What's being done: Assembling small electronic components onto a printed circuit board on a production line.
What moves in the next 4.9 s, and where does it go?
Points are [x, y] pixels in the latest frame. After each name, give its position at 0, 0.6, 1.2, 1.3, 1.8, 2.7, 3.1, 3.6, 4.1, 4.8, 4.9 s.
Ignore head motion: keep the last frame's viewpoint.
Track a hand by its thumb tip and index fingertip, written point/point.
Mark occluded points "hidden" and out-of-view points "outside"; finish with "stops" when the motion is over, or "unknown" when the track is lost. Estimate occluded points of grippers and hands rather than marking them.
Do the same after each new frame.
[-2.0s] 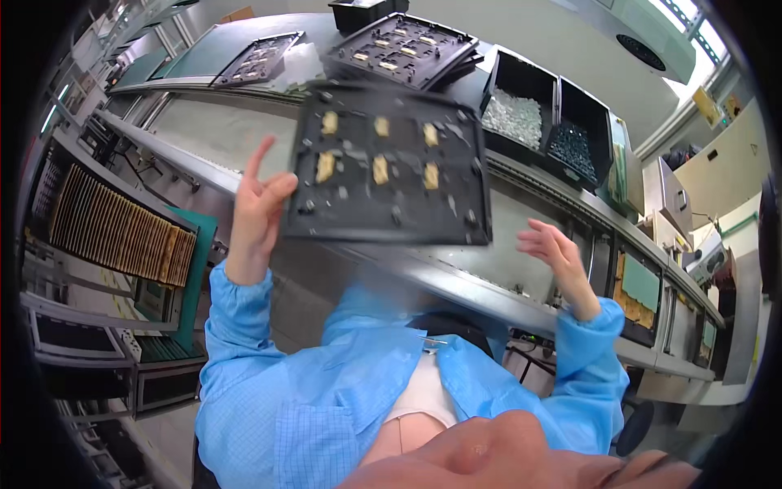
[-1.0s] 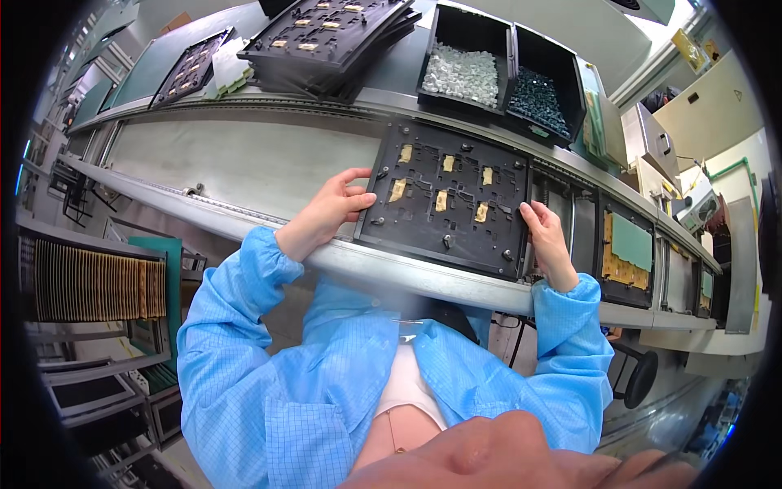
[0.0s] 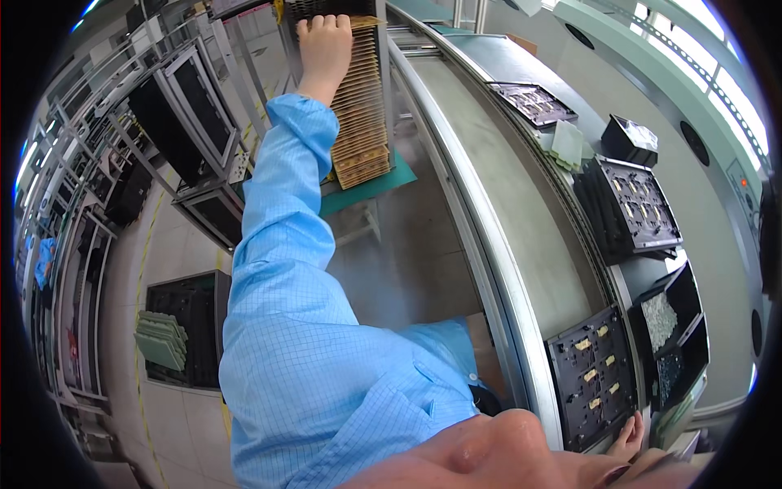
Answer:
yellow circuit board panel: [354, 22] [609, 323] [615, 368] [602, 372] [601, 373] [599, 381] stops
left hand: [351, 32]/[339, 20] [563, 341]/[580, 344] [594, 342]/[607, 342] [590, 327]/[603, 330] [585, 330]/[594, 327] [554, 349]/[571, 342] [557, 345]/[559, 344] [561, 361]/[569, 354] [562, 409]/[562, 397] [602, 315]/[606, 315] [601, 317]/[603, 316]
right hand: [634, 420]/[639, 413] [615, 370]/[606, 351] [635, 368]/[632, 360] [622, 367]/[619, 361] [607, 372]/[614, 363] [574, 433]/[588, 422] [571, 444]/[575, 438] [589, 432]/[596, 423] [615, 406]/[616, 409] [615, 387]/[619, 390] [613, 385]/[617, 387]

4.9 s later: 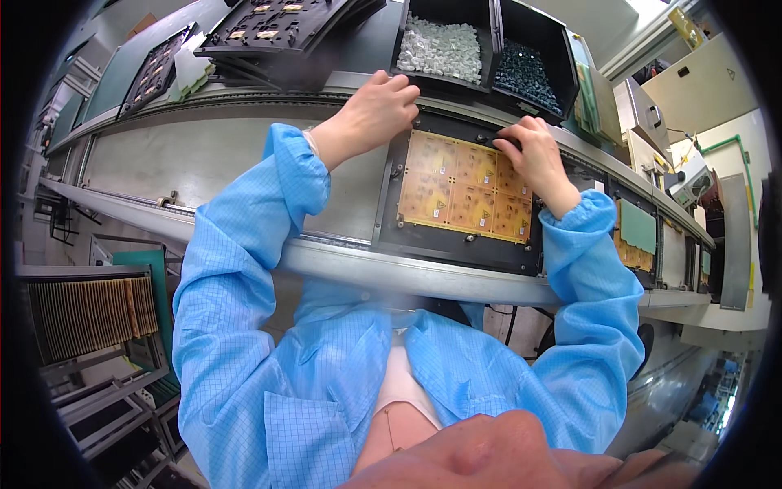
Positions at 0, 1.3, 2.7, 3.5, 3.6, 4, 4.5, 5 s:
small white connector: hidden hidden hidden [471, 128] [469, 131] [483, 143] [487, 155] [492, 160]
small dark capacitor: hidden hidden hidden hidden [503, 69] [518, 71] [525, 160] [521, 165]
left hand: [403, 113]/[404, 110] [415, 177]/[411, 162] [445, 71]/[443, 66] [453, 135]/[453, 130] [447, 137]/[450, 132] [459, 140]/[464, 139] [456, 149]/[462, 137] [448, 98]/[446, 97]
right hand: [505, 140]/[512, 135] [551, 169]/[558, 166] [489, 36]/[497, 36] [495, 70]/[492, 66] [498, 73]/[495, 68] [511, 74]/[508, 68] [506, 161]/[501, 150] [505, 167]/[498, 162]

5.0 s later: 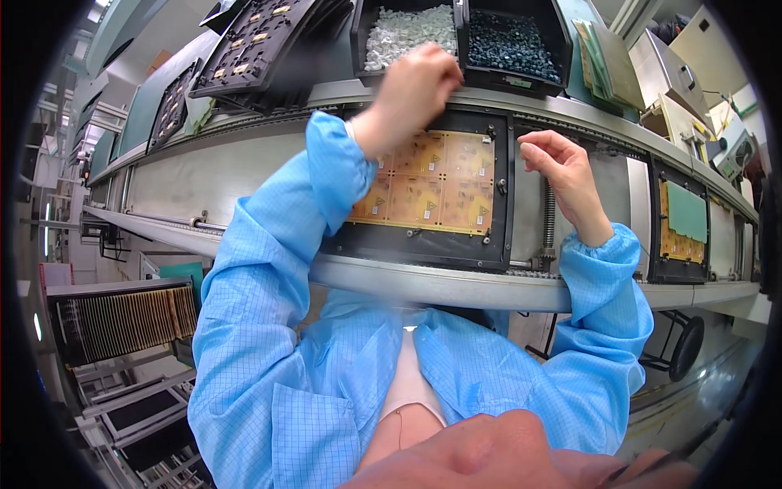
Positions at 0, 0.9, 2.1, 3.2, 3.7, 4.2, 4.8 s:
small dark capacitor: [519, 142] [490, 146] [493, 154] stops
small white connector: hidden [431, 52] [433, 125] [495, 189] [488, 194] hidden hidden
small dark capacitor: hidden hidden hidden [516, 160] [511, 164] [514, 165] [533, 162]
left hand: [455, 83]/[453, 81] [452, 53]/[451, 48] [454, 130]/[458, 129] [480, 177]/[486, 170] [479, 185]/[487, 179] [480, 186]/[486, 182] [491, 182]/[493, 180]
right hand: [525, 147]/[518, 143] [531, 158]/[527, 150] [535, 50]/[532, 42] [523, 163]/[516, 155] [519, 168]/[513, 160] [521, 169]/[515, 161] [539, 168]/[531, 161]

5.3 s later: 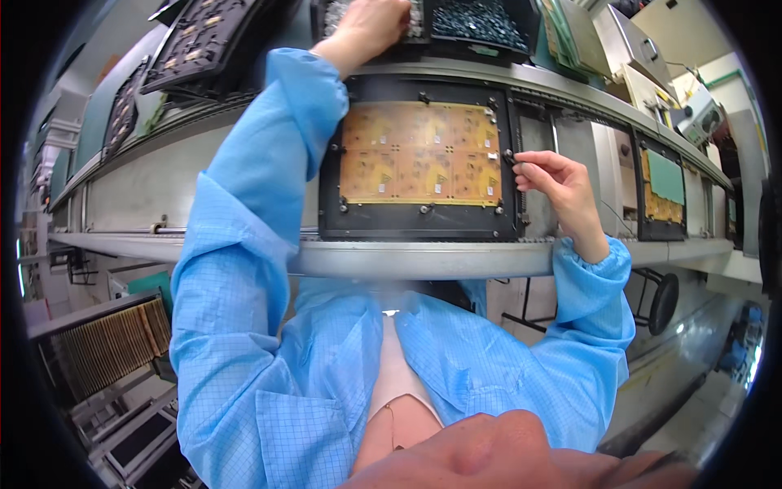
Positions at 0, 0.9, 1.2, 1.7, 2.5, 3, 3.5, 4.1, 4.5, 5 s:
small dark capacitor: [513, 161] [501, 159] [499, 158] [504, 162] [501, 157] [500, 158] [457, 154] stops
small white connector: hidden hidden hidden hidden [344, 84] [342, 89] [336, 91] [361, 111] [375, 103] [398, 101]
left hand: [397, 20]/[397, 16] [409, 15]/[404, 9] [409, 17]/[404, 8] [398, 40]/[401, 32] [411, 73]/[410, 73] [407, 77]/[407, 75] [396, 88]/[401, 81] [399, 122]/[397, 117] [401, 117]/[398, 111] [405, 106]/[404, 103]
right hand: [524, 166]/[515, 157] [531, 169]/[526, 160] [529, 167]/[526, 160] [538, 177]/[533, 169] [549, 169]/[547, 162] [555, 172]/[547, 162] [562, 161]/[557, 151] [516, 69]/[512, 62] [487, 24]/[488, 19] [476, 16]/[478, 11]

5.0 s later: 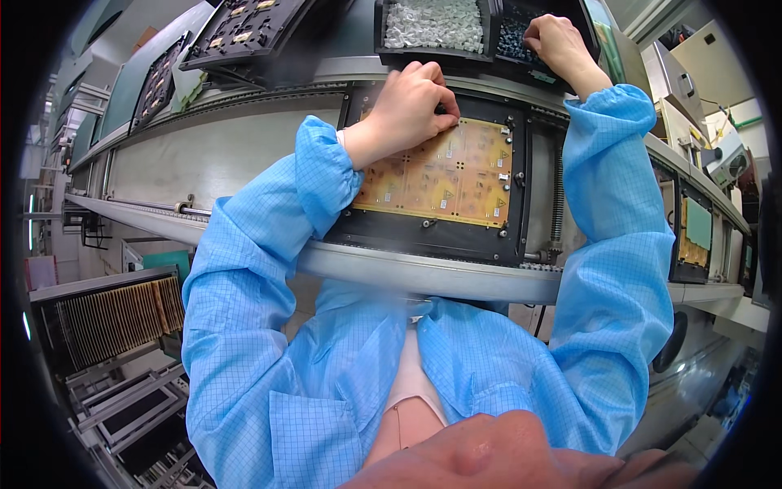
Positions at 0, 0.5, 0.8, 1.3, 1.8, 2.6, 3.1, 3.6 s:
small dark capacitor: hidden [547, 49] [517, 114] [482, 134] [473, 128] [516, 135] [517, 143] [517, 143]
small white connector: hidden hidden hidden hidden [441, 46] [472, 47] [462, 109] [487, 177]
left hand: [449, 120]/[449, 116] [457, 115]/[456, 114] [453, 25]/[449, 22] [470, 28]/[469, 27] [477, 46]/[480, 42] [504, 44]/[506, 42] [485, 104]/[492, 96] [494, 172]/[500, 169]
right hand: [527, 36]/[530, 31] [551, 49]/[544, 48] [540, 120]/[526, 108] [522, 143]/[516, 133] [526, 130]/[529, 126] [551, 129]/[566, 130] [582, 62]/[586, 57] [556, 49]/[557, 44]

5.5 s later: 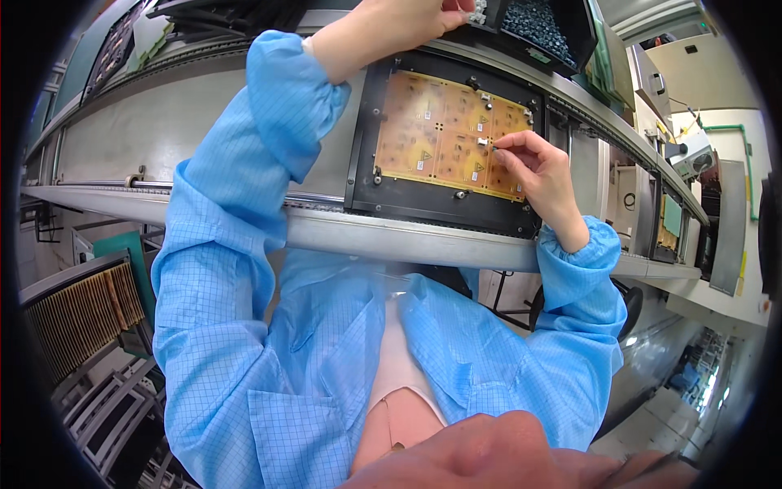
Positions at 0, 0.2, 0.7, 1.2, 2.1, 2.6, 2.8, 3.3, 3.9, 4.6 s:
small dark capacitor: [494, 147] [494, 150] [513, 164] [517, 160] [515, 159] [516, 161] [518, 163] [511, 162] [496, 160] [496, 160]
small white connector: [472, 16] [462, 78] [478, 130] [481, 122] hidden hidden [464, 116] [451, 115] [437, 111] [443, 87]
left hand: [468, 16]/[463, 12] [451, 75]/[456, 71] [467, 131]/[471, 125] [472, 118]/[476, 113] unknown
right hand: [500, 155]/[497, 144] [506, 159]/[501, 147] [526, 173]/[523, 160] [533, 166]/[528, 155] [531, 165]/[533, 144] [534, 169]/[537, 148] [534, 171]/[537, 152] [528, 169]/[528, 147] [524, 27]/[526, 17] [520, 16]/[517, 11]

